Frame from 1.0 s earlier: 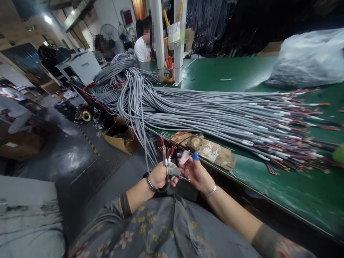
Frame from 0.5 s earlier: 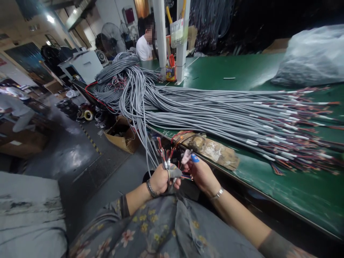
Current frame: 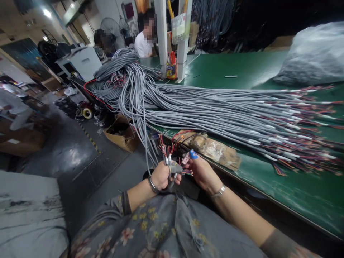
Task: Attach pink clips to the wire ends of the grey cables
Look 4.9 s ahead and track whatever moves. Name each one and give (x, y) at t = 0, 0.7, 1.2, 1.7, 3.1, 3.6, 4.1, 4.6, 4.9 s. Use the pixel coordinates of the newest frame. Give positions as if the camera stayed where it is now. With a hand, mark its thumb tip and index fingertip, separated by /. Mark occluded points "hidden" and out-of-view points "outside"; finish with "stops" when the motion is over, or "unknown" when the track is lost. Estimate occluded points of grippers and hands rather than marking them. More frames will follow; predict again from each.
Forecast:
bunch of grey cables: (169, 162) (168, 168) (170, 167) (170, 167) (169, 171) (171, 172) (172, 165) (171, 166) (169, 170)
left hand: (184, 168)/(177, 170) (184, 171)/(178, 175) (186, 165)/(180, 170) (188, 168)/(181, 174) (185, 171)/(179, 178) (188, 175)/(180, 180) (189, 167)/(182, 170) (189, 169)/(180, 174) (185, 171)/(179, 177)
right hand: (190, 152)/(185, 160) (193, 151)/(183, 157) (196, 152)/(182, 159) (193, 152)/(181, 153) (187, 165)/(183, 169) (183, 167)/(185, 170) (194, 150)/(183, 159) (194, 151)/(182, 158) (192, 172)/(181, 170)

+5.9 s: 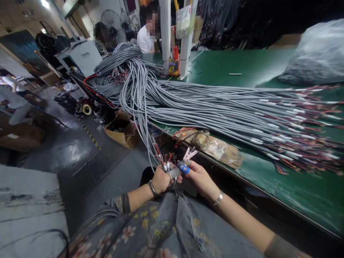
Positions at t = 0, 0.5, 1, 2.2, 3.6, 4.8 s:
bunch of grey cables: (168, 168) (169, 167) (168, 167) (170, 162) (169, 159) (168, 162)
right hand: (180, 166)/(181, 169) (179, 165)/(181, 169) (179, 165)/(182, 168) (195, 149)/(184, 154) stops

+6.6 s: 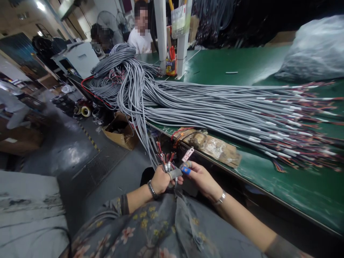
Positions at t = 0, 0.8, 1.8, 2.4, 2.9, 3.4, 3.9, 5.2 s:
bunch of grey cables: (168, 168) (164, 165) (169, 160) (171, 159) (169, 164) (168, 161) stops
left hand: (184, 169)/(179, 175) (178, 164)/(175, 172) (186, 169)/(180, 172) (188, 167)/(183, 170) (185, 172)/(180, 176) (185, 165)/(181, 170) (185, 165)/(182, 170) (182, 164)/(179, 168)
right hand: (183, 169)/(183, 171) (181, 169)/(184, 171) (191, 149)/(184, 158) (189, 149)/(184, 156) (194, 148)/(184, 157) (194, 152)/(184, 158) (193, 149)/(184, 155) (192, 150)/(185, 157)

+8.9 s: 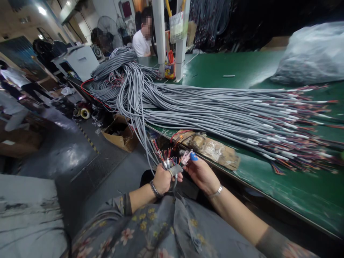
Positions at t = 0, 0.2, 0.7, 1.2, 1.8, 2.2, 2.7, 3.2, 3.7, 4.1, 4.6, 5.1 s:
bunch of grey cables: (167, 165) (167, 165) (160, 164) (165, 164) (165, 167) (169, 169) (183, 177) (172, 177) (153, 168) (149, 166) (165, 168) (170, 174)
single grey cable: hidden hidden hidden hidden hidden hidden (187, 174) (183, 176) (189, 183) (176, 175) (179, 181) hidden
left hand: (183, 164)/(179, 170) (184, 165)/(178, 170) (175, 162)/(172, 167) (181, 161)/(176, 169) (180, 167)/(175, 173) (187, 178)/(181, 167) (193, 191)/(195, 176) (185, 185)/(194, 182) (162, 165)/(171, 163) (162, 164)/(164, 164) (181, 173)/(179, 177) (187, 181)/(176, 182)
right hand: (191, 154)/(184, 157) (191, 153)/(184, 158) (191, 152)/(184, 157) (192, 153)/(184, 157) (197, 153)/(183, 157) (194, 166)/(190, 168) (186, 183)/(186, 180) (179, 179)/(178, 177) (185, 187)/(181, 187) (174, 178)/(176, 178) (179, 185)/(180, 184) (178, 177)/(182, 178)

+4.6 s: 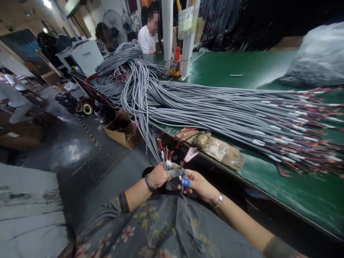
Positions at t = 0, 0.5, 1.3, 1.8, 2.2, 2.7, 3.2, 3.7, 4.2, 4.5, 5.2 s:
bunch of grey cables: (167, 165) (171, 171) (168, 167) (168, 168) (168, 167) (169, 168) (167, 168) (170, 161) (176, 157) (176, 155) (169, 161)
left hand: (183, 170)/(181, 175) (189, 179)/(178, 180) (185, 170)/(180, 176) (185, 169)/(180, 177) (184, 168)/(182, 177) (186, 169)/(183, 178) (185, 168)/(182, 177) (183, 172)/(177, 175) (187, 170)/(181, 172) (187, 170)/(182, 171) (187, 167)/(180, 174)
right hand: (181, 182)/(181, 182) (181, 174)/(184, 175) (181, 170)/(185, 173) (182, 169)/(183, 172) (183, 168)/(184, 172) (181, 168)/(181, 169) (181, 167)/(184, 172) (197, 153)/(185, 158) (192, 150)/(186, 155) (193, 149)/(186, 156) (196, 152)/(185, 157)

